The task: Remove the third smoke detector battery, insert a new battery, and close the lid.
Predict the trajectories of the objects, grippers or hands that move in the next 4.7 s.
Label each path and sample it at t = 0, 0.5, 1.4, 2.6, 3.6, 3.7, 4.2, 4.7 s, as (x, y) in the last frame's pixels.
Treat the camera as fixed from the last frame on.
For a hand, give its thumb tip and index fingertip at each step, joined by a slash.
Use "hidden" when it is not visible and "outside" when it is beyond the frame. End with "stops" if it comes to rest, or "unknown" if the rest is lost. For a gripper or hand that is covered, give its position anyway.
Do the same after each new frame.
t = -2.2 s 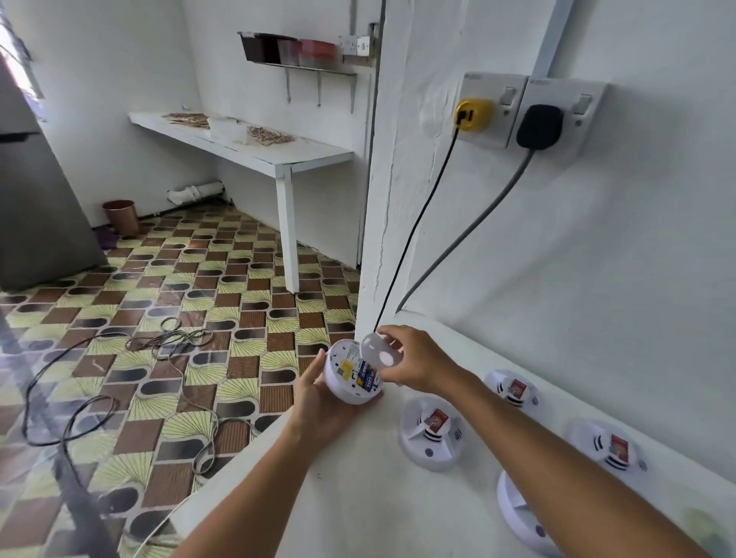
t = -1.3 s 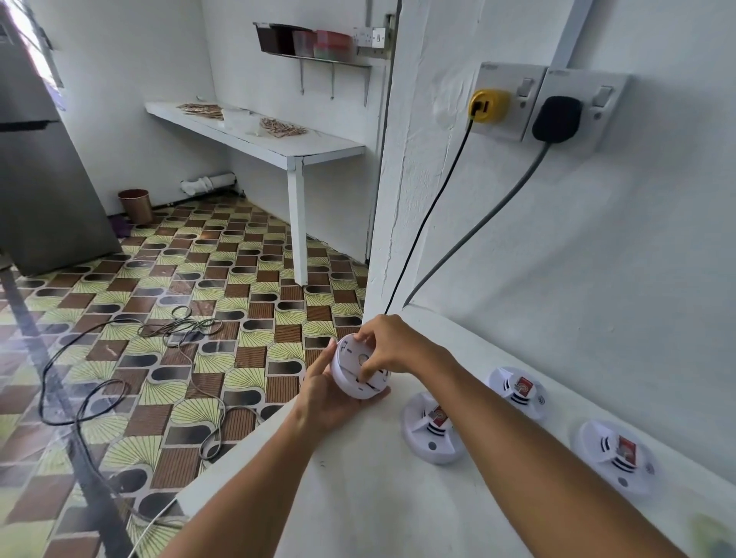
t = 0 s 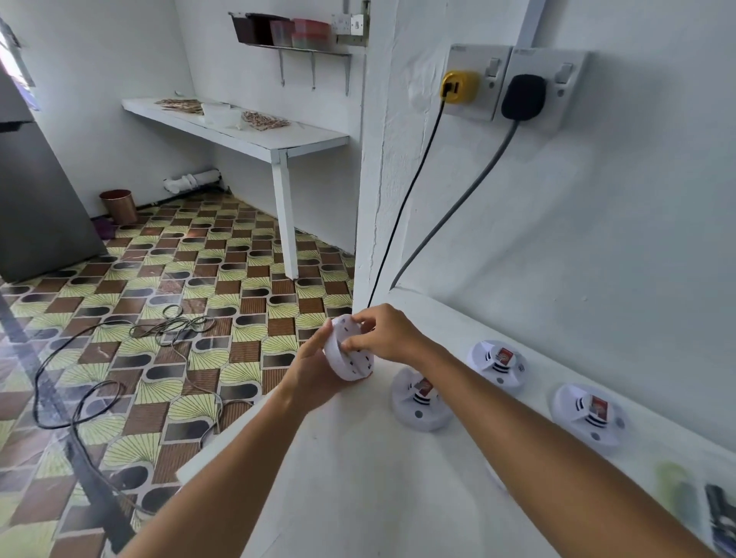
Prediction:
white smoke detector: (346, 349) (396, 398) (430, 484) (426, 470) stops
left hand: (333, 318)/(362, 326) (360, 330)/(374, 328) (401, 471)/(405, 445) (392, 469)/(397, 438) (433, 527)/(404, 436) (432, 527)/(404, 437) (431, 525)/(409, 436) (416, 511)/(410, 427)
right hand: (343, 344)/(347, 327) (412, 381)/(399, 357) (430, 532)/(430, 442) (457, 477)/(445, 439) (443, 497)/(457, 440) (444, 498)/(458, 441) (439, 499)/(459, 439) (422, 510)/(457, 451)

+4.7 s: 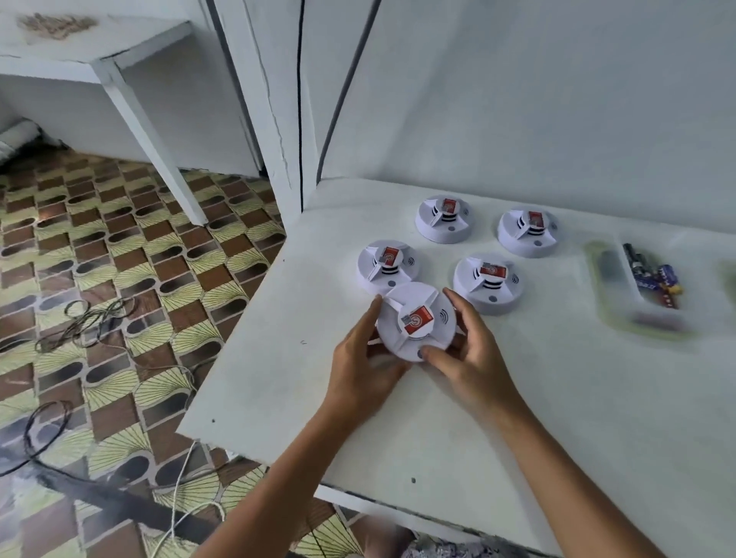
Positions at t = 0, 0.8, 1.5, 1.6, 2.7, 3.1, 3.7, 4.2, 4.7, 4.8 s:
left hand: (419, 355)/(390, 291) (403, 355)/(387, 291) (402, 358)/(387, 292) (407, 360)/(390, 294) (412, 363)/(393, 295) (413, 364)/(393, 296) (411, 366)/(393, 298) stops
right hand: (423, 352)/(437, 296) (413, 351)/(443, 297) (412, 350)/(447, 297) (416, 352)/(450, 299) (418, 357)/(445, 299) (419, 359)/(445, 300) (417, 359)/(446, 298) (448, 345)/(449, 299) (442, 347)/(450, 300) (442, 347)/(450, 301)

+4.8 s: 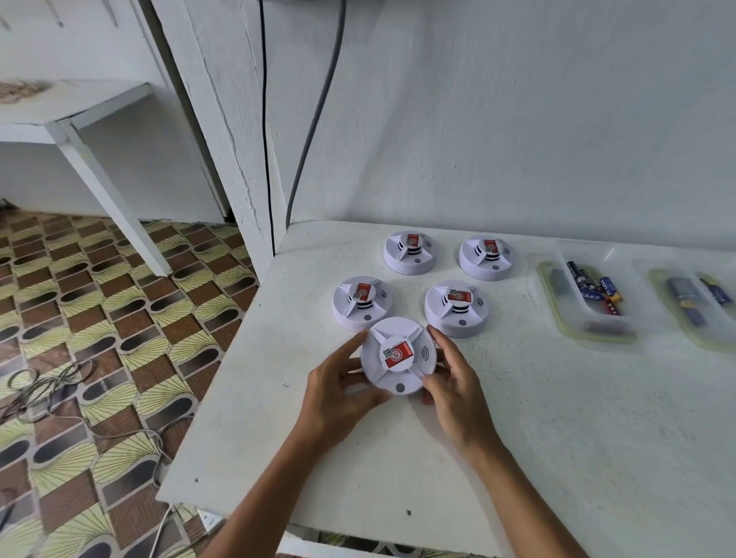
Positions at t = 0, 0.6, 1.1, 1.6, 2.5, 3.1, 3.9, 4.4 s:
white smoke detector: (398, 354) (397, 353) (399, 352) (397, 353) (398, 354) (399, 351) (404, 354) (411, 345)
left hand: (390, 395)/(372, 330) (391, 393)/(371, 330) (395, 391)/(374, 330) (390, 392)/(375, 332) (393, 392)/(375, 334) (389, 391)/(374, 333) (405, 388)/(373, 333) (424, 382)/(379, 321)

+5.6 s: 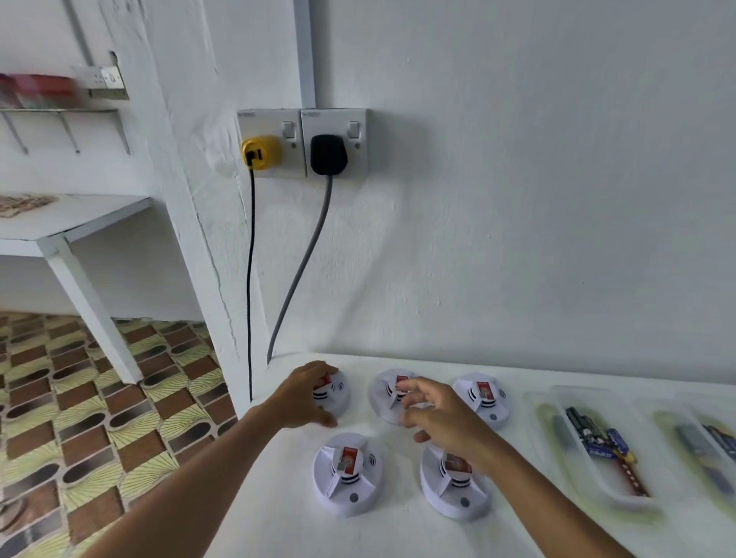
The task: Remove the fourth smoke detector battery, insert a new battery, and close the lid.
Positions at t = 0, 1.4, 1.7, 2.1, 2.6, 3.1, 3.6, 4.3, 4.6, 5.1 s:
white smoke detector: (393, 395) (417, 371) (408, 365) (401, 365) (419, 379) (419, 389) (441, 399) (431, 407) (422, 408) (388, 405)
white detector lid: hidden hidden (418, 364) (412, 366) (431, 382) (432, 392) (451, 402) (442, 409) (437, 408) (419, 404)
left hand: (336, 425)/(332, 371) (435, 381)/(414, 354) (404, 344)/(428, 358) (398, 343)/(424, 351) (420, 355)/(438, 365) (421, 371)/(420, 363) (457, 369)/(452, 367) (432, 377)/(465, 394) (422, 376)/(451, 396) (389, 376)/(416, 397)
right hand: (401, 411)/(393, 384) (440, 389)/(433, 368) (405, 377)/(424, 349) (399, 376)/(422, 357) (425, 399)/(437, 383) (427, 432)/(429, 376) (433, 436)/(454, 383) (426, 424)/(453, 390) (419, 422)/(451, 390) (405, 412)/(409, 378)

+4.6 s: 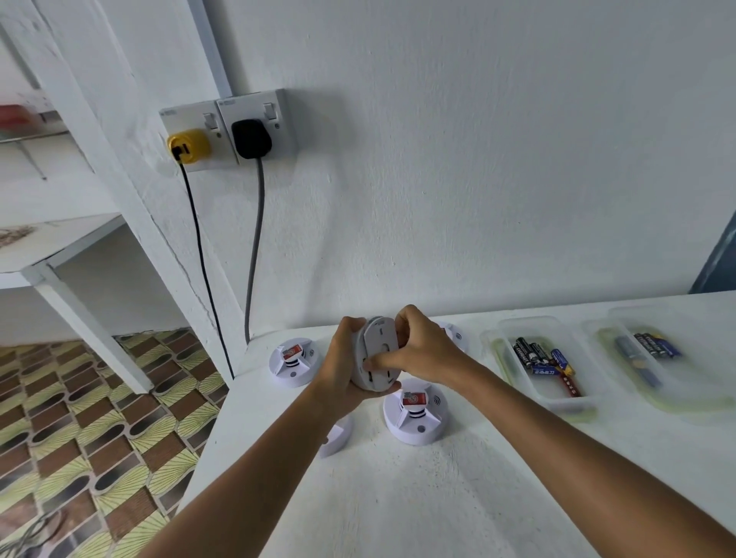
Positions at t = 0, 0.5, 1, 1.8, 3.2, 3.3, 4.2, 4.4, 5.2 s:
white smoke detector: (374, 354) (345, 358) (308, 344) (603, 292) (639, 285) (629, 292) (628, 300) (628, 300) (607, 310)
white detector lid: (382, 351) (368, 350) (352, 356) (362, 361) stops
blue and yellow battery: hidden (350, 376) (312, 358) (641, 303) (682, 354) (678, 363) (672, 366) stops
blue and yellow battery: hidden (344, 367) (299, 347) (670, 286) hidden hidden (718, 292) (724, 290) (722, 350)
left hand: (366, 326)/(393, 338) (339, 332)/(367, 346) (295, 320)/(321, 324) (585, 271)/(613, 274) (634, 259)/(633, 266) (618, 266)/(622, 272) (617, 274)/(632, 286) (621, 274)/(633, 285) (595, 280)/(598, 288)
right hand: (364, 364)/(393, 334) (352, 358)/(357, 330) (347, 367)/(360, 349) (623, 304)/(619, 299) (650, 343)/(656, 341) (647, 350)/(650, 345) (651, 308)/(636, 294) (657, 307)/(636, 294) (666, 335)/(666, 336)

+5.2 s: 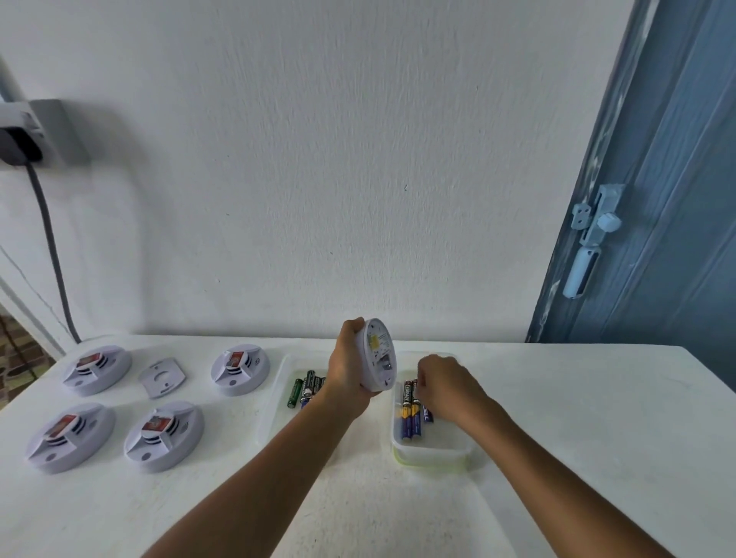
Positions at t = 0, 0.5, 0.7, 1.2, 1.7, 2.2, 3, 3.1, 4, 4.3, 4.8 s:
white smoke detector: (376, 354) (354, 354) (308, 341) (244, 350) (248, 353) (251, 349) (256, 350) (255, 349) (244, 340) (242, 347) (251, 350)
blue and yellow battery: (428, 413) (422, 427) (396, 401) stops
black battery: hidden hidden hidden hidden (300, 371) (272, 351) (262, 362) (259, 361) (256, 353) (254, 359) (263, 364)
black battery: hidden hidden hidden hidden hidden (276, 396) (276, 396) (276, 396) (305, 390) (304, 390) (273, 341)
left hand: (363, 322)/(380, 329) (340, 323)/(359, 331) (293, 314)/(318, 325) (225, 322)/(252, 330) (226, 325)/(256, 332) (232, 323)/(266, 329) (230, 326)/(268, 328) (228, 325)/(268, 327) (217, 316)/(251, 320) (220, 324)/(248, 324) (226, 325)/(264, 330)
right hand: (430, 387)/(429, 388) (425, 387)/(425, 389) (357, 356)/(353, 346) (317, 384)/(303, 371) (287, 384)/(294, 372) (284, 330)/(272, 347) (274, 336)/(280, 366) (272, 335)/(275, 365) (296, 399)/(299, 371) (292, 400)/(298, 371) (256, 348)/(261, 333)

